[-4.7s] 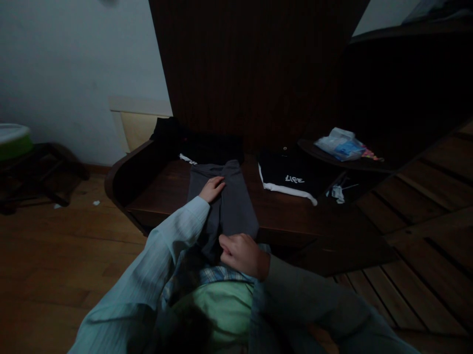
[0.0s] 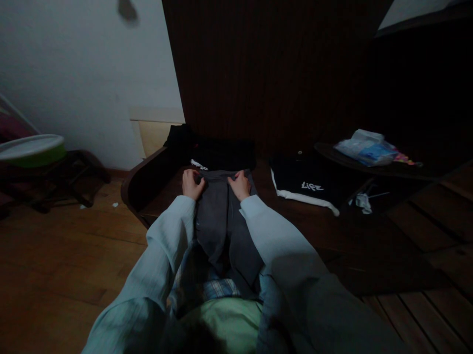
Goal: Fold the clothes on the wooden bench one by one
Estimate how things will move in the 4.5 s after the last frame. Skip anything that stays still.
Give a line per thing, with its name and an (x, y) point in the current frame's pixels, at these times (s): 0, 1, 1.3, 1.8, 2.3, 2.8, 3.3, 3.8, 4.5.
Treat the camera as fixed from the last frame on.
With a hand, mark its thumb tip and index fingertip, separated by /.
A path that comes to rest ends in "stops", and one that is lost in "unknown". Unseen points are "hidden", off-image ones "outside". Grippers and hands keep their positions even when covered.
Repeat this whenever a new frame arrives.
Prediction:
grey garment: (226, 222) (227, 222) (226, 222) (226, 222) (228, 222) (229, 220) (234, 195) (232, 197) (236, 198)
left hand: (203, 180)/(200, 173) (214, 188)/(217, 184) (214, 188)/(217, 184) (213, 188)/(217, 184) (217, 194)/(219, 190) (211, 195)/(205, 194) (217, 164)/(214, 158) (221, 175)/(218, 167) (222, 191)/(218, 193)
right hand: (230, 178)/(234, 175) (229, 179)/(227, 176) (230, 181)/(225, 179) (228, 179)/(224, 180) (234, 193)/(227, 187) (244, 192)/(253, 194) (248, 156)/(250, 156) (245, 171)/(247, 160) (268, 186)/(268, 191)

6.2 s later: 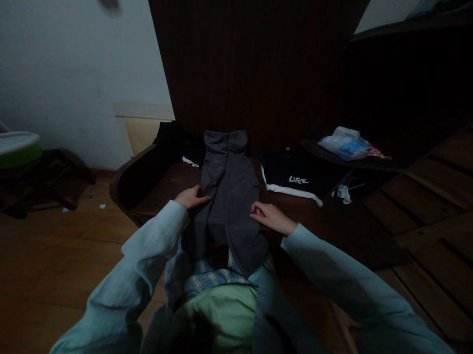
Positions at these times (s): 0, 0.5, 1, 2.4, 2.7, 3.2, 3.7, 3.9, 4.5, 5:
left hand: (209, 198)/(202, 194) (223, 222)/(223, 204) (207, 226)/(212, 217) (195, 193)/(196, 194) (197, 195)/(200, 189) (202, 195)/(202, 189) (208, 198)/(209, 195) (206, 205)/(209, 199) (198, 212)/(201, 211) (197, 219)/(199, 215)
right hand: (251, 216)/(252, 215) (252, 222)/(252, 215) (250, 221)/(253, 215) (226, 180)/(226, 179) (226, 180)/(221, 176) (222, 180)/(222, 174) (217, 208)/(216, 203) (220, 214)/(218, 209) (222, 218)/(220, 217) (223, 223)/(218, 216)

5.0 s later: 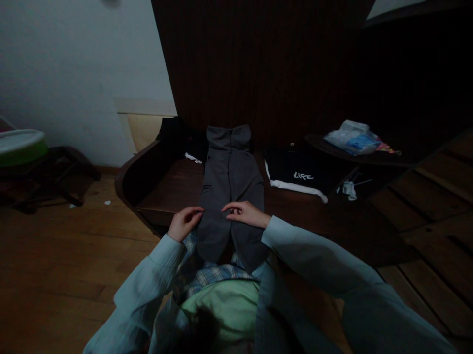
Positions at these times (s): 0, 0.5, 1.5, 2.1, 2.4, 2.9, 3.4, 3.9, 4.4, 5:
left hand: (201, 215)/(203, 211) (231, 196)/(233, 194) (233, 180)/(233, 174) (236, 181)/(241, 176) (236, 182)/(237, 172) (240, 185)/(238, 176) (240, 186)/(238, 178) (239, 185)/(238, 176) (229, 178)/(232, 175) (233, 206)/(228, 207)
right hand: (227, 219)/(223, 213) (259, 201)/(260, 199) (261, 221)/(269, 224) (264, 203)/(269, 201) (268, 203)/(272, 201) (267, 207)/(267, 204) (266, 231)/(260, 228) (256, 255)/(255, 244) (283, 235)/(285, 237) (237, 195)/(239, 198)

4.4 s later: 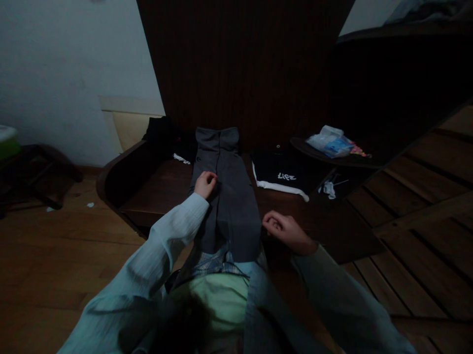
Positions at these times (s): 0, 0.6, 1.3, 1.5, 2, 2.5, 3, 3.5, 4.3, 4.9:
left hand: (215, 178)/(219, 175) (218, 205)/(214, 206) (221, 208)/(218, 211) (221, 208)/(218, 211) (222, 206)/(219, 211) (230, 215)/(223, 213) (228, 215)/(222, 221) (228, 215)/(225, 209) (226, 213)/(225, 213) (194, 182)/(190, 184)
right hand: (264, 231)/(265, 233) (223, 195)/(225, 197) (218, 167)/(219, 169) (215, 171)/(216, 168) (219, 171)/(217, 170) (219, 176)/(222, 174) (222, 168)/(222, 173) (217, 166)/(218, 168) (221, 162)/(219, 161) (207, 179)/(209, 171)

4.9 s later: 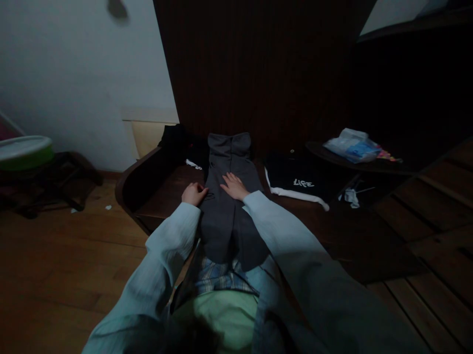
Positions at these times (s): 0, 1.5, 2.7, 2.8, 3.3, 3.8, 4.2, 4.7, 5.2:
grey garment: (229, 201) (229, 203) (233, 198) (233, 198) (234, 186) (233, 183) (234, 186) (235, 190) (234, 190)
left hand: (207, 188)/(204, 190) (207, 226)/(203, 228) (233, 219)/(230, 205) (235, 215)/(232, 201) (234, 183)/(231, 175) (224, 228)/(228, 202) (217, 228)/(226, 216) (264, 241)/(259, 211) (263, 267)/(266, 251)
right hand: (221, 185)/(222, 177) (219, 186)/(223, 176) (241, 220)/(240, 206) (240, 215)/(238, 203) (238, 184)/(236, 177) (257, 230)/(252, 206) (280, 201)/(276, 199) (298, 191)/(301, 193) (259, 236)/(255, 235)

